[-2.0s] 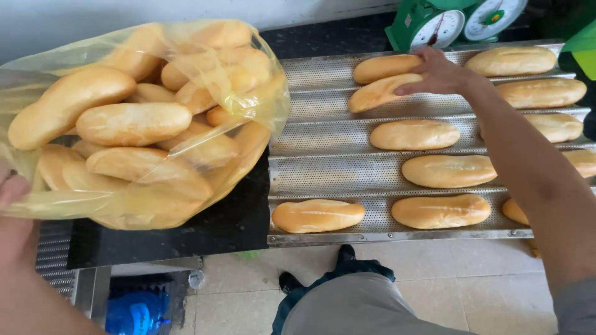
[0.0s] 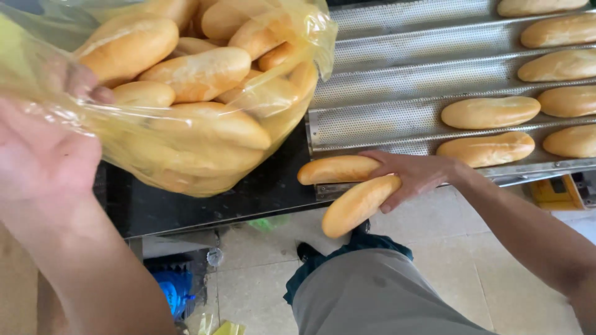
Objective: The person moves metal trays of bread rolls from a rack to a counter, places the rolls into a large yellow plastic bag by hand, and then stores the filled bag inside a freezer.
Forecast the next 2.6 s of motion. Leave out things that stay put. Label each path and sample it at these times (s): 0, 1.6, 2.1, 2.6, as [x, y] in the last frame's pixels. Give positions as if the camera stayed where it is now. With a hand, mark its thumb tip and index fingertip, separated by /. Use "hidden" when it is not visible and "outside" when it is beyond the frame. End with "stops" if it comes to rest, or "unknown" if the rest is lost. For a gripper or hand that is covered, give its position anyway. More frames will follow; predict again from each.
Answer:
bread roll: [490, 113] [490, 113] [467, 107] [428, 177]
bread roll: [485, 149] [485, 149] [485, 149] [417, 147]
right hand: [390, 211]/[363, 186] [456, 79]/[454, 63] [485, 134]/[494, 110] [451, 181]/[443, 148]

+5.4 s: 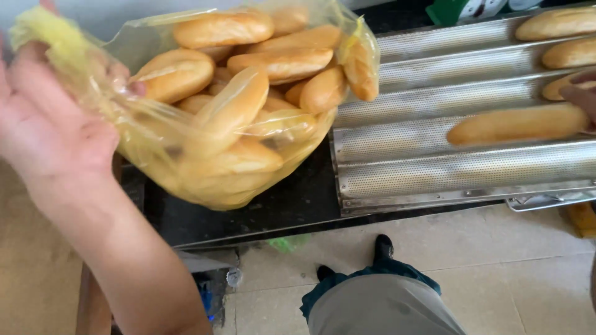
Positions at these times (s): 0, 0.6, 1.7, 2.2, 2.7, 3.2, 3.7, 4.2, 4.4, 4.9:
large yellow plastic bag: [237, 102] [209, 121] [191, 125] [206, 301] outside outside outside outside outside hidden
left hand: outside/[53, 36] outside/[40, 8] outside/[18, 63] unknown
right hand: [561, 97]/[564, 105] outside outside/[111, 12] unknown

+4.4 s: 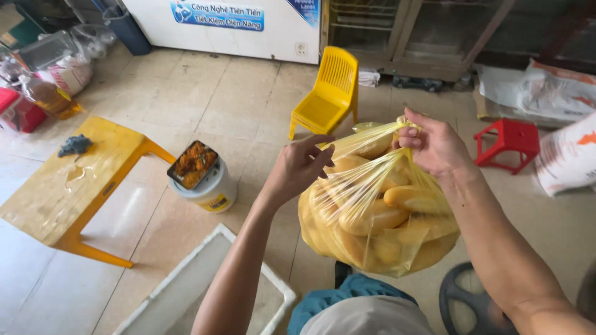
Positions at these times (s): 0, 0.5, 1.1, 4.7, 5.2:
large yellow plastic bag: [380, 200] [306, 82] [231, 35] [222, 98] hidden
white chest freezer lid: hidden outside outside hidden [185, 47]
left hand: [329, 151]/[331, 139] [202, 86]/[211, 82] [185, 33]/[191, 32] unknown
right hand: [410, 108]/[410, 119] outside/[336, 7] outside [244, 95]/[250, 92] [262, 78]/[264, 80]

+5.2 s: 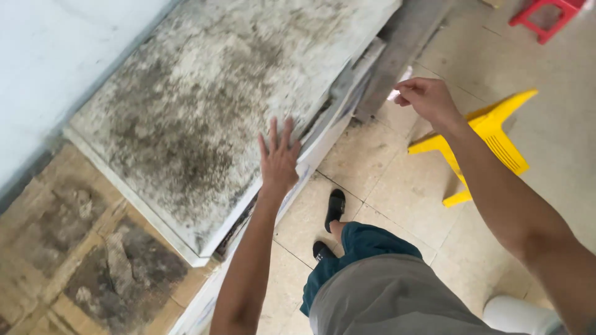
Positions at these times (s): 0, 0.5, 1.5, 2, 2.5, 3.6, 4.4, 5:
white chest freezer lid: [228, 102] [182, 103] hidden hidden hidden hidden hidden hidden
left hand: [286, 166]/[296, 153] [279, 169]/[260, 150] outside outside outside outside outside outside
right hand: [403, 87]/[398, 86] [450, 136]/[443, 131] outside outside outside outside outside outside

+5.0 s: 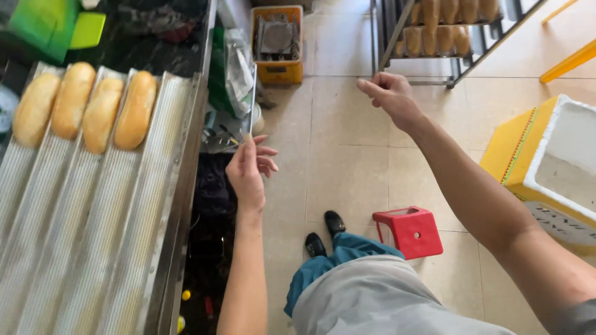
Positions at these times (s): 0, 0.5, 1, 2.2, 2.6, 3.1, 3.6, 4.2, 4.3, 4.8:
left hand: [247, 142]/[263, 140] [210, 245]/[223, 231] outside outside outside outside outside outside outside outside
right hand: [358, 84]/[374, 96] [238, 167]/[234, 172] outside outside outside outside outside outside outside outside

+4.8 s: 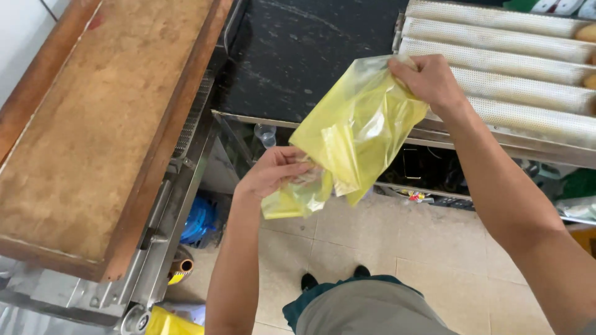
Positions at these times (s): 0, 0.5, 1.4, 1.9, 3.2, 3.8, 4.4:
large yellow plastic bag: [349, 135] [306, 146] [239, 142] [288, 136] [573, 164] outside outside
bread roll: [590, 82] [590, 82] [590, 82] hidden outside outside hidden
bread roll: [592, 58] [592, 58] hidden hidden outside outside hidden
left hand: [306, 170]/[314, 157] [317, 130]/[318, 129] [261, 83]/[253, 107] [261, 178]/[220, 151] [431, 138]/[432, 144] [577, 124]/[552, 117] outside
right hand: [389, 62]/[395, 85] [323, 142]/[324, 144] [272, 142]/[299, 66] [355, 54]/[344, 53] outside outside/[580, 97] [595, 125]/[541, 119]

